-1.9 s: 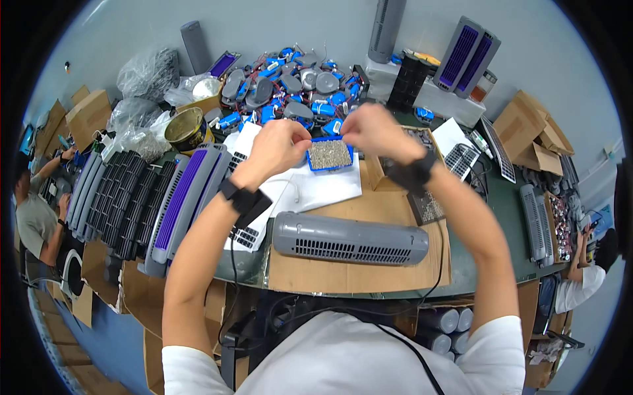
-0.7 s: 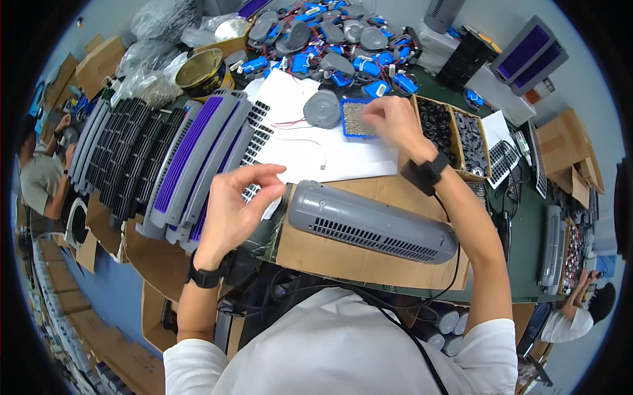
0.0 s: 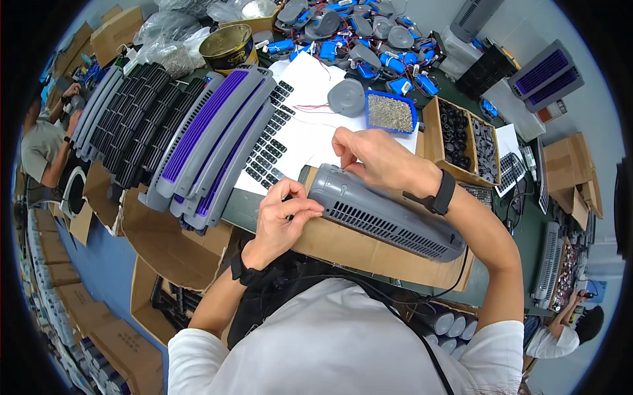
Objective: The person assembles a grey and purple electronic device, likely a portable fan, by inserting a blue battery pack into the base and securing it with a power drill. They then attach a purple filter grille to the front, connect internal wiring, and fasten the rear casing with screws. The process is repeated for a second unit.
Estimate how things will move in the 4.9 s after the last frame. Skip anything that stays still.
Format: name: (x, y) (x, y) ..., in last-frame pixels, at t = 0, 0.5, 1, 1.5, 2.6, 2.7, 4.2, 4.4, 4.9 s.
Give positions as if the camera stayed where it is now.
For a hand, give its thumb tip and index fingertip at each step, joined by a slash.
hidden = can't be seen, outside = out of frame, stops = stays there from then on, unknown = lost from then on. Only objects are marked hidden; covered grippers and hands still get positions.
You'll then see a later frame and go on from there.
left hand: (315, 214)/(319, 206) (320, 214)/(325, 207) (325, 147)/(325, 133) (376, 116)/(376, 113) (392, 128)/(390, 126) (392, 142)/(390, 139) (384, 237)/(377, 229) (381, 233)/(376, 222) (378, 110)/(374, 99)
right hand: (353, 162)/(346, 151) (349, 163)/(343, 154) (389, 119)/(389, 113) (399, 119)/(401, 116) (405, 198)/(411, 189) (405, 197)/(410, 189) (412, 198)/(411, 186) (412, 197)/(413, 184) (392, 118)/(396, 114)

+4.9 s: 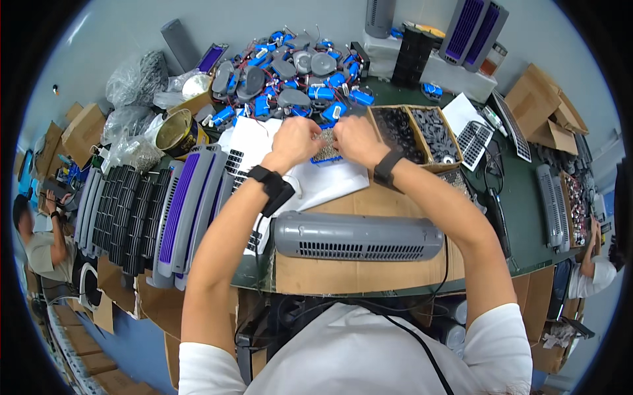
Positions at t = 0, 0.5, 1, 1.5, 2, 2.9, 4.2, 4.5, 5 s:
grey tower fan with purple grille: (358, 237) (358, 237) (358, 237) (358, 237) (358, 237) (368, 227) (345, 229) (344, 230) (350, 230)
black corded electric screwdriver: (500, 222) (500, 222) (500, 222) (500, 222) (500, 222) (528, 218) (439, 220) (439, 224) (379, 260)
left hand: (321, 143)/(315, 134) (327, 144)/(324, 140) (411, 227)/(413, 221) (406, 208)/(407, 205) (412, 215)/(415, 216) (379, 248)/(385, 202) (391, 230)/(411, 206) (392, 230)/(411, 205) (345, 254)/(360, 199)
right hand: (339, 144)/(341, 138) (353, 134)/(353, 130) (428, 265)/(431, 262) (417, 260)/(423, 261) (417, 261)/(424, 262) (527, 206)/(527, 182) (492, 249)/(454, 217) (478, 240)/(453, 223) (521, 274)/(455, 208)

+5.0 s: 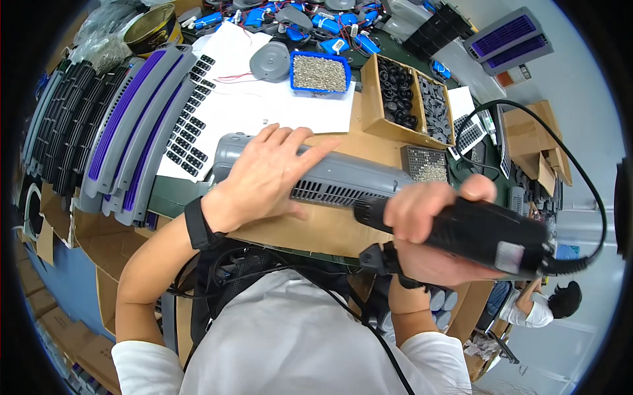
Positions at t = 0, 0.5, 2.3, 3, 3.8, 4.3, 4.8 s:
grey tower fan with purple grille: (316, 176) (313, 174) (261, 151) (297, 179) (300, 184) stops
black corded electric screwdriver: (455, 230) (374, 184) (183, 180) (469, 150) (452, 144) (477, 126) (338, 63)
left hand: (301, 203)/(339, 143) (288, 191)/(320, 149) (251, 192)/(265, 148) (317, 214)/(344, 162) (316, 217)/(338, 170) (272, 211)/(298, 140) (278, 207)/(291, 158)
right hand: (514, 284)/(470, 187) (464, 229)/(374, 152) (223, 197)/(222, 146) (522, 174)/(474, 118) (495, 172)/(422, 138) (527, 168)/(439, 90) (419, 82)/(324, 75)

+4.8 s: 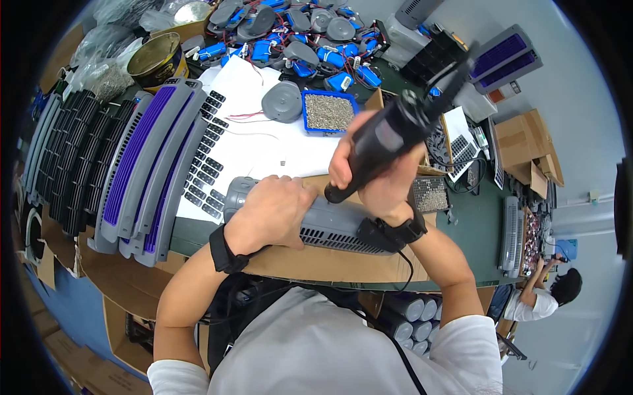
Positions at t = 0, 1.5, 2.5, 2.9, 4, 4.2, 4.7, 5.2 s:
grey tower fan with purple grille: (316, 219) (300, 220) (303, 223) (300, 229) (334, 224) (335, 224) (349, 210) (376, 224)
black corded electric screwdriver: (378, 146) (293, 103) (278, 122) (291, 153) (466, 202) (466, 213) (467, 225) (467, 225)
left hand: (297, 243)/(306, 196) (276, 240)/(265, 170) (274, 243)/(271, 181) (276, 244)/(271, 194) (260, 243)/(274, 189) (260, 234)/(272, 192) (264, 181)/(266, 155) (301, 172)/(310, 180)
right hand: (435, 150)/(346, 130) (371, 91)/(270, 92) (335, 131)/(251, 120) (281, 159)/(262, 155) (457, 201)/(471, 196) (454, 208)/(469, 200) (409, 237)/(420, 202) (444, 233)/(438, 219)

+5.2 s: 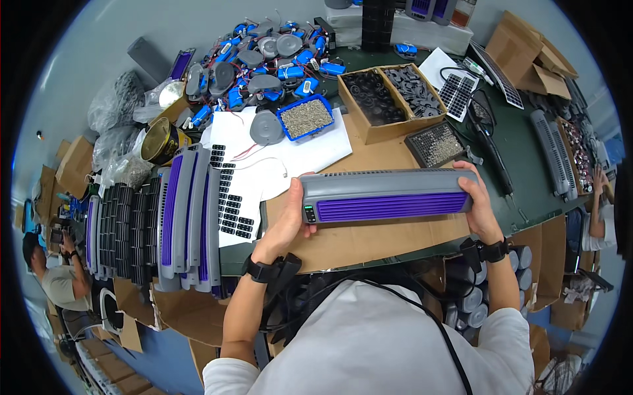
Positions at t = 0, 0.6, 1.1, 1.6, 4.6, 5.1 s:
grey tower fan with purple grille: (386, 196) (404, 202) (553, 286) (488, 352) hidden hidden
left hand: (291, 176)/(316, 180) (309, 180)/(332, 189) (299, 193)/(311, 190) (301, 199)/(306, 189) unknown
right hand: (462, 178)/(455, 166) (479, 186)/(471, 173) (579, 326)/(585, 321) (507, 354)/(516, 365) (222, 107)/(222, 104) (201, 54)/(200, 48)

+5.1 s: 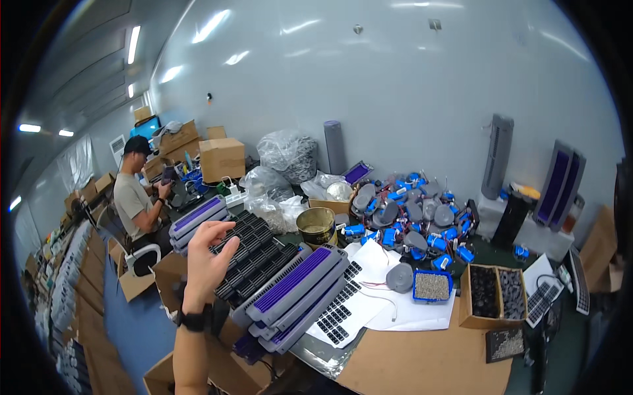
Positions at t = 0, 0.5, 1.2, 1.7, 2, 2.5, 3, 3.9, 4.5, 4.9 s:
grey slotted fan casing half: hidden hidden hidden hidden hidden hidden (474, 378) (417, 386) (412, 373) (408, 383)
black cylindrical fan impeller: hidden hidden hidden hidden hidden hidden hidden (233, 258) (225, 249) (383, 356)
left hand: (235, 242)/(232, 225) (233, 264)/(227, 246) (336, 329)/(335, 319) unknown
right hand: (401, 195)/(402, 189) (527, 370)/(539, 353) unknown

